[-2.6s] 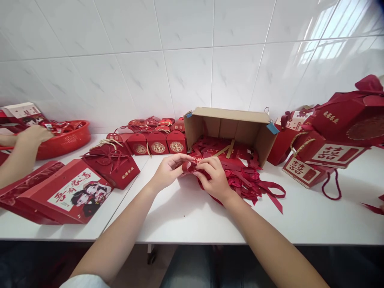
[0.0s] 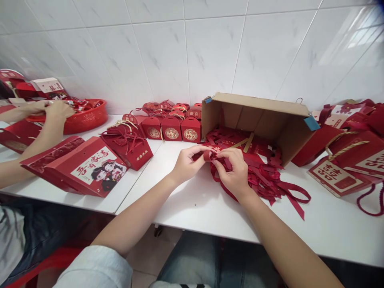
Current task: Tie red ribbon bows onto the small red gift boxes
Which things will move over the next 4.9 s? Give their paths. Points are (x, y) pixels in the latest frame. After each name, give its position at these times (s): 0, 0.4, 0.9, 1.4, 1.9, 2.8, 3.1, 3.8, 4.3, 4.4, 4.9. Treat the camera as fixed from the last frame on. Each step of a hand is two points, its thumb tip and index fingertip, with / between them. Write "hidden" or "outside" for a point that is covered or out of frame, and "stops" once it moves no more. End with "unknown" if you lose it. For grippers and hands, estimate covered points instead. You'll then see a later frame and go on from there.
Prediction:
left hand: (212, 154)/(215, 153) (211, 155)/(215, 154) (210, 154)/(212, 154) (210, 155)/(215, 153) (211, 156)/(217, 153) (212, 156)/(216, 157) (211, 158)/(214, 156) (212, 165)/(213, 162) (212, 165)/(213, 162) (212, 164)/(214, 157) (212, 164)/(211, 151)

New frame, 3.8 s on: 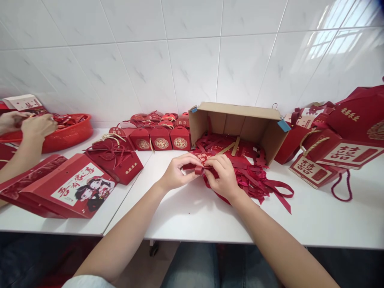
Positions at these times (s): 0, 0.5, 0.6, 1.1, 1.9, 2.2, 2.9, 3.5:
red floral gift box with red strap: (200, 164) (202, 164) (201, 163) (198, 164) (191, 165) (198, 163) (236, 151) (316, 170)
left hand: (202, 172)/(203, 169) (202, 172)/(202, 170) (202, 171)/(202, 164) (202, 171)/(199, 159) (198, 174)/(196, 154) (197, 167)/(196, 153) (200, 166)/(187, 142) (202, 166)/(195, 146)
right hand: (205, 169)/(204, 168) (207, 169)/(204, 168) (207, 169)/(205, 168) (207, 169)/(204, 168) (207, 167)/(204, 165) (212, 161)/(212, 155) (236, 161)/(255, 145) (312, 185)/(329, 179)

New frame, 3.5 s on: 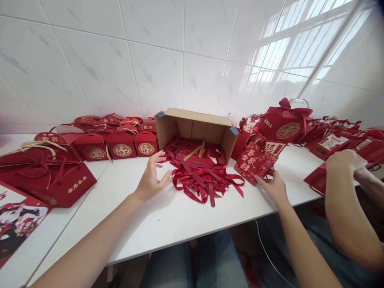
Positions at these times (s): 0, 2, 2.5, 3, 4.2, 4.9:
red floral gift box with red strap: (254, 163) (272, 146) stops
red gift box with cartoon wedding couple: (17, 220) (17, 220) outside hidden (150, 163) (155, 163)
left hand: (171, 172)/(163, 152) (169, 179)/(168, 157) outside unknown
right hand: (255, 175)/(264, 169) (265, 167)/(267, 167) unknown

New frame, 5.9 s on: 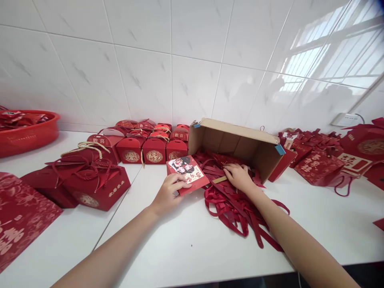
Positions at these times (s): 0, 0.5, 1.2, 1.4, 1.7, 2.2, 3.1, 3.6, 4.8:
red gift box with cartoon wedding couple: (187, 173) (187, 172) (188, 171) (189, 171) (191, 174) (223, 190) (225, 198) (226, 194) (205, 164)
gold strap: (220, 180) (220, 180) (220, 180) (224, 176) (229, 169) (232, 136) (224, 157) (223, 151) (250, 149)
left hand: (187, 189)/(191, 187) (186, 188)/(190, 186) (185, 187)/(189, 185) (183, 186)/(189, 184) (183, 176)/(186, 175) (220, 163)/(220, 169) (224, 172)/(223, 175) (222, 168)/(225, 170) (203, 139)/(201, 140)
right hand: (226, 169)/(222, 169) (244, 167)/(240, 165) (239, 174)/(235, 171) (238, 172)/(236, 172) (244, 160)/(241, 157) (243, 133)/(237, 124) (227, 164)/(225, 143) (230, 160)/(236, 151) (261, 148)/(269, 143)

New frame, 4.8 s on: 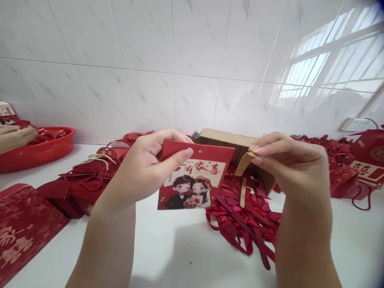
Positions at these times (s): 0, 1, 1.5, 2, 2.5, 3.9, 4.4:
red gift box with cartoon wedding couple: (193, 178) (216, 175) (213, 177) (203, 196) (206, 193) (219, 156) (218, 159)
gold strap: (245, 161) (243, 196) (228, 186) (226, 183) (223, 169) (236, 167) (213, 151)
left hand: (195, 153)/(194, 154) (227, 170)/(223, 167) (223, 169)/(224, 165) (212, 173)/(233, 174) (215, 161)/(225, 165) (225, 164)/(208, 120) (213, 155)/(198, 130)
right hand: (251, 161)/(256, 156) (241, 178)/(232, 187) (240, 187)/(228, 197) (235, 183)/(228, 186) (226, 169)/(223, 168) (227, 143)/(233, 145) (228, 141)/(235, 145)

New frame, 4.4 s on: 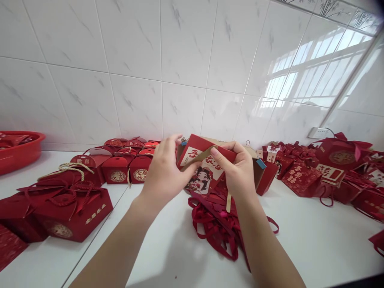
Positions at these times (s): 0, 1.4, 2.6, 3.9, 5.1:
red gift box with cartoon wedding couple: (203, 166) (195, 189) (197, 188) (203, 193) (191, 186)
gold strap: (199, 158) (167, 147) (182, 169) (193, 165) (193, 158)
left hand: (199, 163)/(185, 138) (148, 134)/(134, 128) (196, 171)/(192, 167) (196, 168)/(205, 164) (195, 162)/(190, 147)
right hand: (212, 149)/(219, 153) (198, 172)/(202, 171) (207, 181)/(205, 183) (204, 170)/(208, 165) (198, 169)/(196, 162)

